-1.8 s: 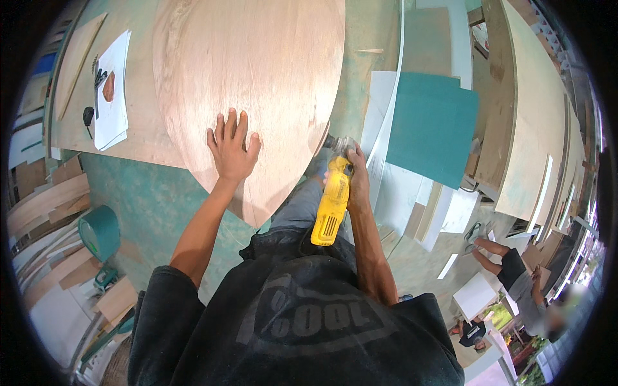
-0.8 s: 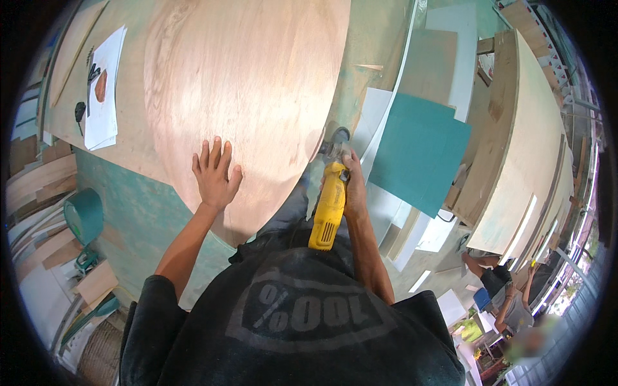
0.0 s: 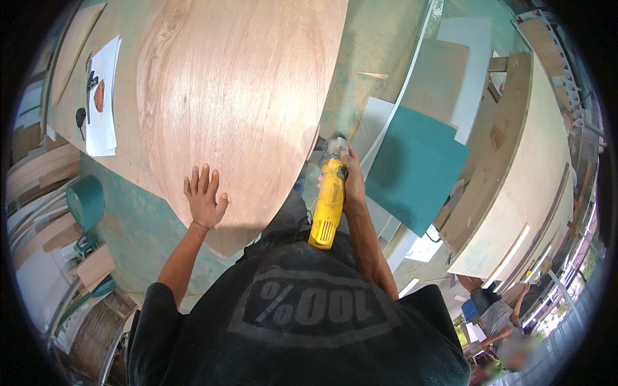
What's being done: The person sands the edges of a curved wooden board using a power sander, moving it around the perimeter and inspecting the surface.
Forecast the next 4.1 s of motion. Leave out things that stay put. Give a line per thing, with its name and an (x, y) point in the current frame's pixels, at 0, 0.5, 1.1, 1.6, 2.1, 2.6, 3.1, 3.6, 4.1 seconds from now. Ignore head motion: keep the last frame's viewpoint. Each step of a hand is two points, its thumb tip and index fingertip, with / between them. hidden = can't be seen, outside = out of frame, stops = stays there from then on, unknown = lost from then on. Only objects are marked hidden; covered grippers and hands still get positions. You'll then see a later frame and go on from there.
yellow power sander: (330, 195) (341, 173) (357, 127) (368, 120) (374, 145) (344, 146) (339, 155) (342, 145) (350, 126)
large shield-shaped plywood board with dark grain: (238, 92) (237, 93) (239, 88) (235, 86) (233, 86) (230, 87) (232, 83) (233, 79) (233, 75)
right hand: (343, 154)/(343, 144) (353, 125)/(349, 121) (368, 79)/(362, 76) (381, 74)/(373, 71) (399, 103)/(376, 109) (365, 100)/(348, 107) (356, 105)/(345, 110) (360, 97)/(350, 98) (367, 77)/(358, 75)

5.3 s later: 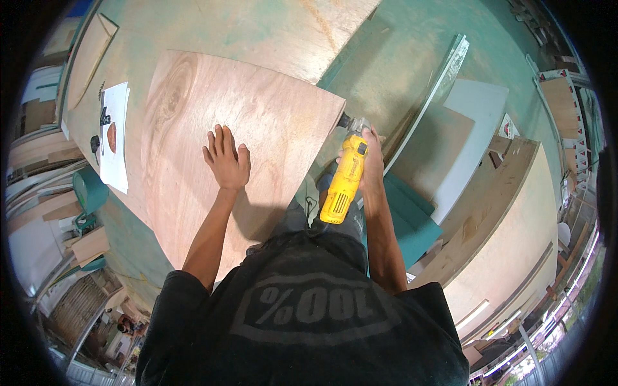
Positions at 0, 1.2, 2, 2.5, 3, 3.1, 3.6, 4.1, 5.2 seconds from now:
yellow power sander: (347, 172) (384, 217) (357, 282) hidden hidden hidden (289, 301) (280, 306) (270, 299)
large shield-shaped plywood board with dark grain: (227, 150) (226, 152) (218, 174) (214, 173) (219, 165) (217, 166) (223, 164) (217, 206) (219, 152)
left hand: (243, 145)/(223, 127) (249, 138)/(228, 120) (178, 231)/(171, 232) (176, 228)/(178, 231) (186, 231)/(192, 226) (189, 235)/(200, 230) (177, 225)/(187, 220) (202, 261)/(214, 262) (216, 236)/(215, 227)
right hand: (367, 131)/(362, 125) (404, 201)/(389, 194) (372, 279)/(362, 273) (338, 261)/(334, 260) (312, 271)/(308, 270) (309, 272)/(305, 271) (303, 284)/(298, 282) (289, 304)/(284, 302) (281, 300)/(277, 297)

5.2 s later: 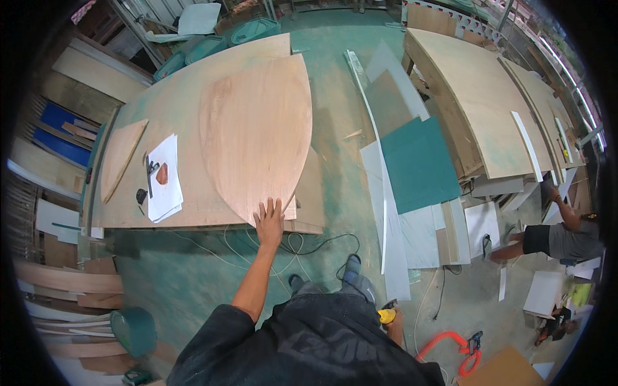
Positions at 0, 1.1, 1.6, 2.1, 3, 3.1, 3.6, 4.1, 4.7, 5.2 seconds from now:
yellow power sander: (385, 315) (391, 291) (295, 276) (213, 244) (190, 205) (190, 205) (189, 198) (184, 195) (184, 203) (184, 203)
large shield-shaped plywood board with dark grain: (259, 133) (257, 120) stops
left hand: (282, 216)/(277, 200) (277, 328)/(276, 333) (240, 330)/(245, 332) (248, 335)/(249, 337) (158, 257)/(161, 262) (153, 253)/(156, 258) (130, 208)/(130, 212) (137, 210)/(137, 205) (118, 199)/(117, 200) (119, 193)/(114, 196)
right hand: (396, 304)/(390, 306) (400, 272)/(399, 274) (310, 255)/(310, 252) (227, 229)/(232, 230) (201, 195)/(212, 204) (202, 193)/(215, 205) (201, 208)/(218, 211) (197, 205)/(212, 204) (200, 311)/(208, 314) (154, 243)/(160, 243)

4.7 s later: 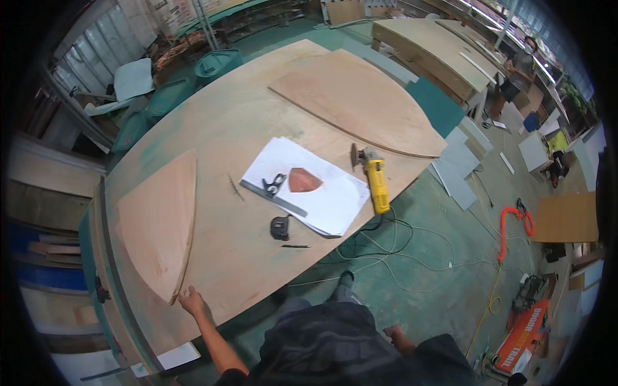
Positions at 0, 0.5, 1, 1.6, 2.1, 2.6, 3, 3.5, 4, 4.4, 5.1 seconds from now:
pale shield-shaped plywood board with a rough patch: (159, 222) (165, 223) (171, 227) (207, 245) (230, 236) (354, 192) (431, 173) (430, 144) (410, 122) (405, 119) (395, 108)
left hand: (190, 284)/(186, 288) (175, 280)/(166, 290) (202, 286)/(207, 286) (178, 280)/(187, 277) (194, 256)/(202, 252) (271, 218)/(279, 212) (370, 179)/(370, 184) (371, 157)/(372, 163) (395, 160)/(399, 162) (405, 163)/(404, 169) (421, 146)/(420, 156)
right hand: (380, 327)/(385, 324) (329, 279)/(331, 275) (223, 282)/(225, 282) (257, 277)/(264, 275) (291, 262)/(299, 267) (423, 247)/(415, 258) (471, 235)/(459, 246) (466, 185)/(462, 197) (448, 158)/(446, 159) (444, 150)/(441, 144) (435, 129)/(433, 125)

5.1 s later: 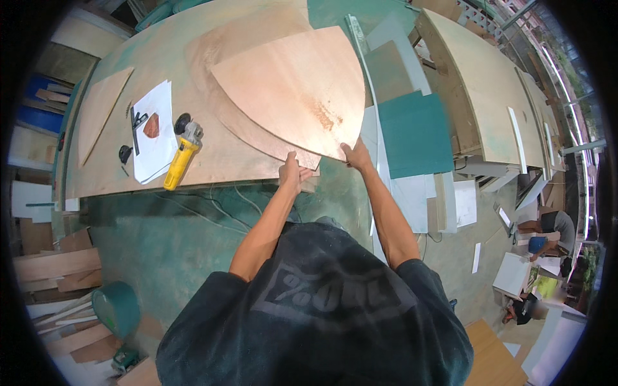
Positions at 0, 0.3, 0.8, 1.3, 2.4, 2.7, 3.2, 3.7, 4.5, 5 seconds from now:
yellow power sander: (182, 158) (182, 158) (182, 158) (181, 159) (366, 191) (412, 214) (454, 220) (425, 193) (380, 186) (359, 184)
pale shield-shaped plywood board with a rough patch: (297, 89) (292, 90) (293, 93) (285, 85) (285, 85) (285, 85) (285, 85) (285, 85) (285, 85) (284, 93)
left hand: (291, 149)/(297, 161) (288, 175)/(296, 183) (254, 178)/(261, 182) (190, 163)/(169, 157) (364, 204)/(350, 187) (399, 225)/(389, 204) (428, 234)/(420, 233) (417, 215)/(403, 217) (330, 147)/(324, 154) unknown
right hand: (342, 143)/(351, 136) (337, 150)/(350, 137) (331, 154)/(342, 143) (344, 165)/(341, 174) (371, 190)/(362, 187) (402, 206)/(395, 197) (438, 208)/(428, 200) (421, 179)/(415, 178) (386, 161)/(376, 164) (370, 164)/(365, 162)

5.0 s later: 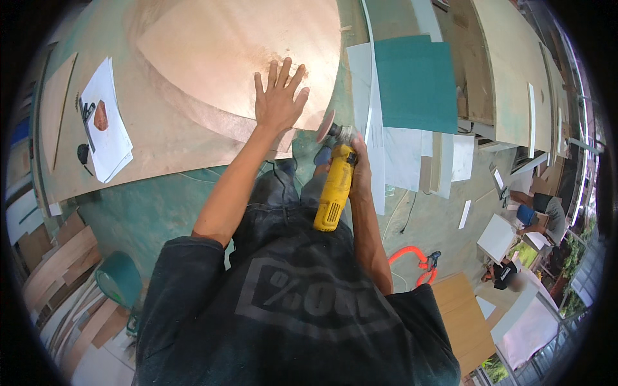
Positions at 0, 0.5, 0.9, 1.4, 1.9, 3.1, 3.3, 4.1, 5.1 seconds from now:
yellow power sander: (337, 181) (329, 185) (328, 185) (332, 184) (338, 176) (347, 158) (345, 162) (343, 153) (352, 142)
pale shield-shaped plywood board with a rough patch: (246, 43) (245, 52) (244, 53) (244, 54) (246, 56) hidden hidden (241, 52) (243, 61)
right hand: (356, 140)/(351, 129) (348, 144)/(344, 137) (347, 143)/(342, 134) (351, 141)/(347, 133) (355, 131)/(350, 124) (358, 114)/(353, 108) (358, 117)/(353, 113) (355, 111)/(351, 108) (362, 96)/(355, 93)

